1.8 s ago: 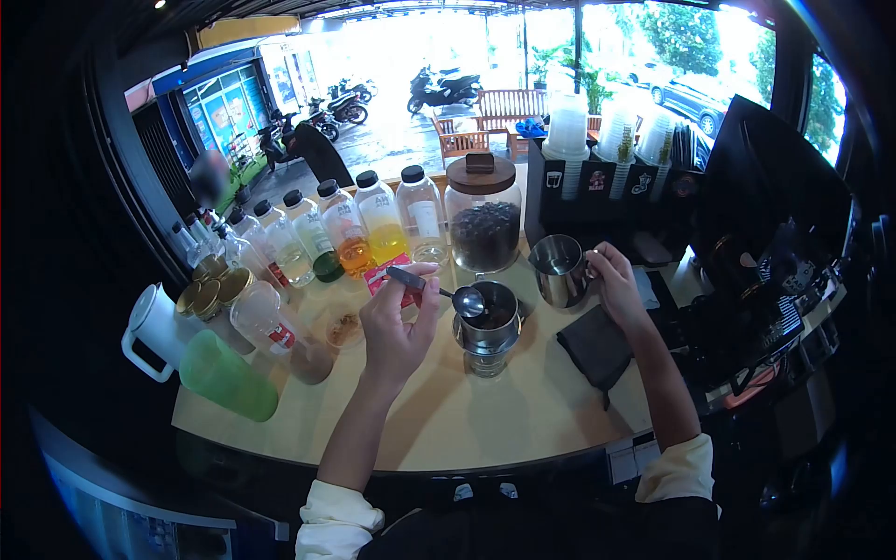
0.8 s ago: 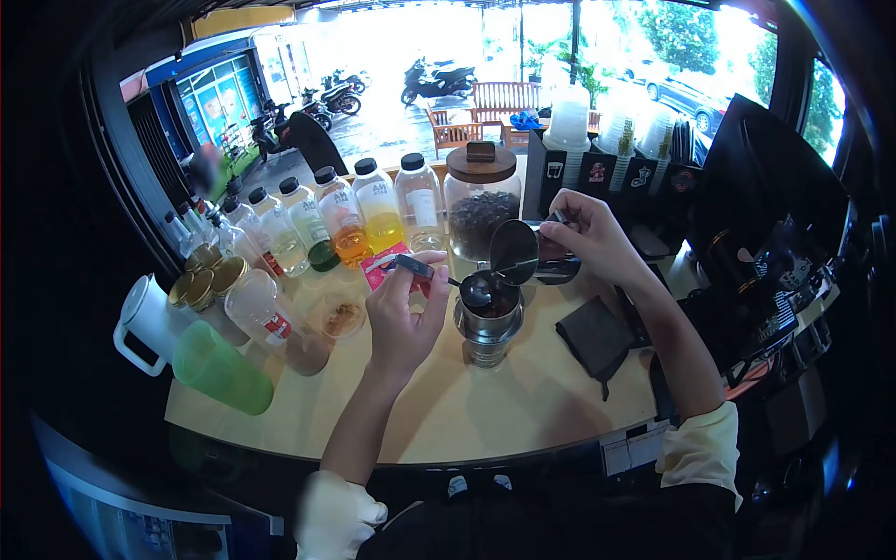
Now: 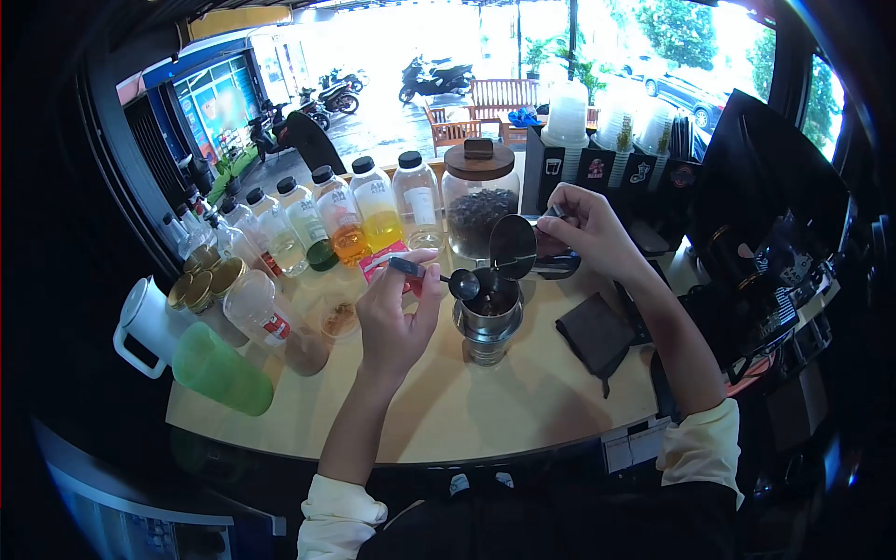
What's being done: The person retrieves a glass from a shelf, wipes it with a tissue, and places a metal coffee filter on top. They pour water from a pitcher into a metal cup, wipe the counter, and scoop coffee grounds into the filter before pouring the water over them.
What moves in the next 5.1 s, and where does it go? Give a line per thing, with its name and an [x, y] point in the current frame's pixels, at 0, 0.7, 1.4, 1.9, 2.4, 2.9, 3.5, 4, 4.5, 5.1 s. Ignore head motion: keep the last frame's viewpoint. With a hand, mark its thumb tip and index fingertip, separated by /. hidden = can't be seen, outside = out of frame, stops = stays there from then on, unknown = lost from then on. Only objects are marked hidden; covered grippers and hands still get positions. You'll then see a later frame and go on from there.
metal spoon: [438, 277] [442, 280] [438, 285] [441, 285] [441, 283] [441, 284] [447, 280] [446, 287] [495, 297] [505, 313]
steel pitcher cup with handle: [532, 246] [537, 240] [530, 245] [524, 240] [543, 241] [535, 251] [559, 259] [546, 279] stops
left hand: [434, 267]/[429, 250] [437, 271]/[432, 255] [435, 275]/[430, 259] [438, 275]/[433, 261] [439, 274]/[434, 258] [438, 274]/[432, 261] [445, 274]/[441, 260] [455, 282]/[447, 274] [491, 296]/[489, 284] [513, 324]/[469, 279]
right hand: [540, 218]/[551, 220] [549, 213]/[560, 212] [538, 216]/[551, 217] [531, 215]/[545, 214] [551, 215]/[568, 215] [549, 224]/[566, 222] [578, 226]/[586, 232] [572, 261]/[576, 270] [549, 282]/[543, 244] [521, 328]/[512, 310]

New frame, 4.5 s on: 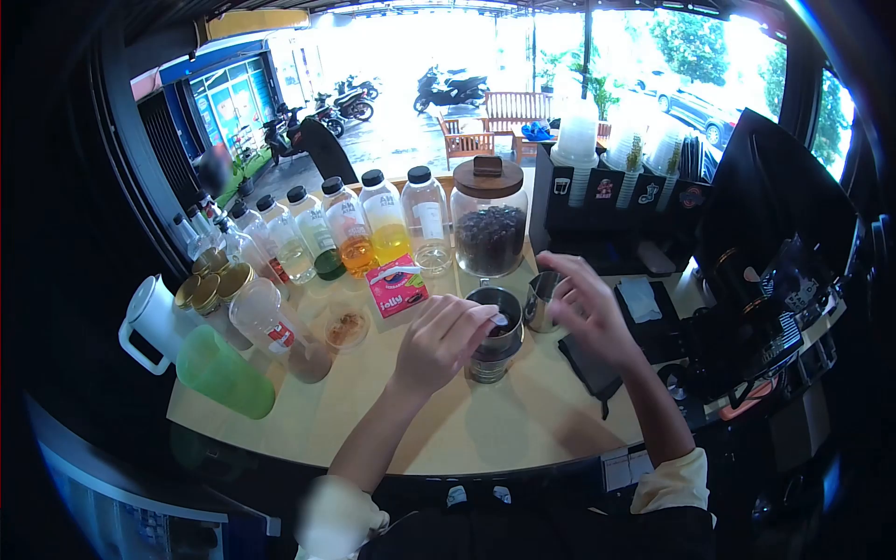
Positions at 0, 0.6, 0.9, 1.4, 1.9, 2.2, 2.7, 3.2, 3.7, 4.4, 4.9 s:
metal spoon: [496, 319] [504, 335] [503, 329] [503, 318] [502, 314] [502, 312] [498, 303] [501, 308] [510, 296] [515, 311] [521, 303]
metal coffee filter: [494, 323] [488, 320] [485, 320] [481, 319] [479, 316] [475, 319] [476, 318] [480, 321] stops
left hand: [492, 318]/[490, 307] [513, 344]/[472, 298] [499, 349]/[473, 293] [476, 355]/[479, 292] [490, 345]/[469, 290] [471, 351]/[475, 289] [469, 352]/[478, 291] [488, 351]/[474, 294] [485, 348]/[479, 283] [478, 354]/[489, 283] [483, 355]/[492, 282]
right hand: [550, 305]/[546, 267] [520, 350]/[511, 333] [522, 342]/[517, 328] [528, 327]/[523, 321] [538, 305]/[527, 310] [540, 294]/[527, 301] [538, 283]/[526, 294] [539, 286]/[527, 296] [559, 285]/[543, 289] [559, 291]/[540, 298] [551, 274]/[537, 285]

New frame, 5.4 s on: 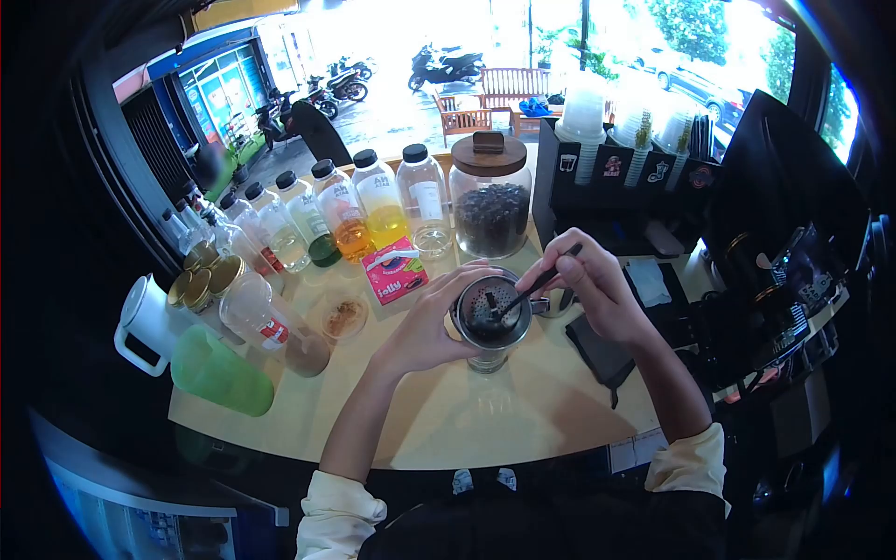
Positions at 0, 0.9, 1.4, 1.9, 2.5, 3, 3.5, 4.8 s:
metal spoon: [526, 293] [519, 277] [520, 279] [514, 279] [505, 271] [522, 261] hidden [536, 263]
metal coffee filter: [491, 311] [491, 302] [487, 298] [488, 303] [488, 303] [477, 294] [482, 299] [479, 301]
left hand: [490, 347]/[497, 268] [485, 337]/[491, 258] [484, 335]/[486, 257] [486, 337]/[487, 260] [486, 338]/[485, 258] [485, 327]/[470, 253] [490, 333]/[472, 262] [487, 333]/[461, 263]
right hand: [561, 253]/[545, 262] [531, 239]/[524, 251] [536, 236]/[527, 249] [534, 236]/[523, 247] [506, 239]/[506, 253] [554, 214]/[537, 227] unknown

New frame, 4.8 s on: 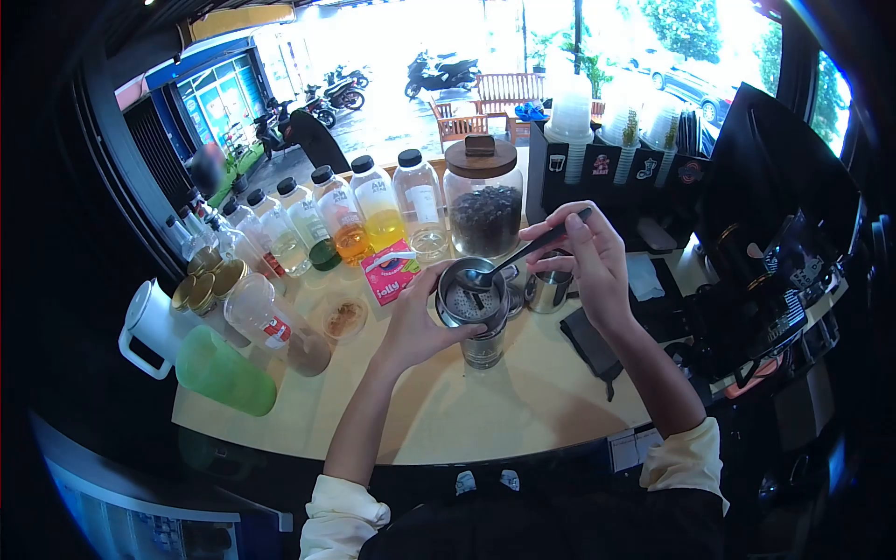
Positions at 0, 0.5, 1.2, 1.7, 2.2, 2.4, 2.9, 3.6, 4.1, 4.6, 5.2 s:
metal spoon: [521, 253] [516, 269] [509, 278] [521, 260] [525, 268] [528, 269] [556, 261] [592, 281] [589, 276] stops
left hand: [480, 325]/[454, 259] [481, 322]/[466, 257] [477, 322]/[471, 255] [476, 324]/[467, 255] [481, 326]/[466, 256] [482, 324]/[462, 258] [483, 322]/[457, 262] [483, 327]/[457, 263] [481, 327]/[454, 261] [475, 319]/[471, 252] [480, 322]/[456, 260]
right hand: [572, 210]/[549, 218] [542, 234]/[527, 245] [525, 241]/[514, 254] [560, 222]/[540, 230] [548, 243]/[540, 249] [551, 238]/[542, 244] [626, 231]/[607, 231] [666, 261]/[645, 259] unknown

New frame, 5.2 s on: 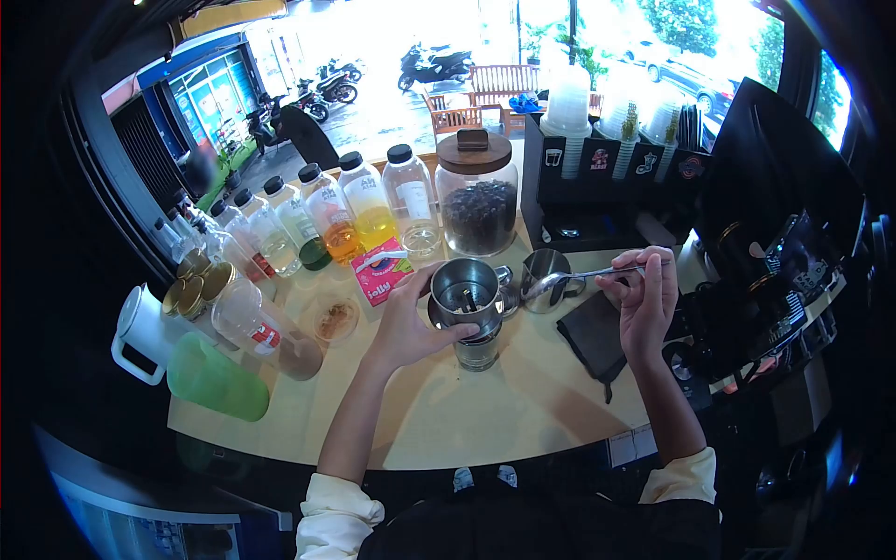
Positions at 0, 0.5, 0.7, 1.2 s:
metal spoon: [585, 274] [589, 283] [589, 289] [547, 334]
left hand: [474, 327]/[448, 262] [481, 342]/[459, 273] [479, 348]/[445, 267] [453, 372]/[419, 304]
right hand: [659, 255]/[639, 254] [663, 264]/[642, 263] [662, 269]/[640, 267] [569, 339]/[563, 337]

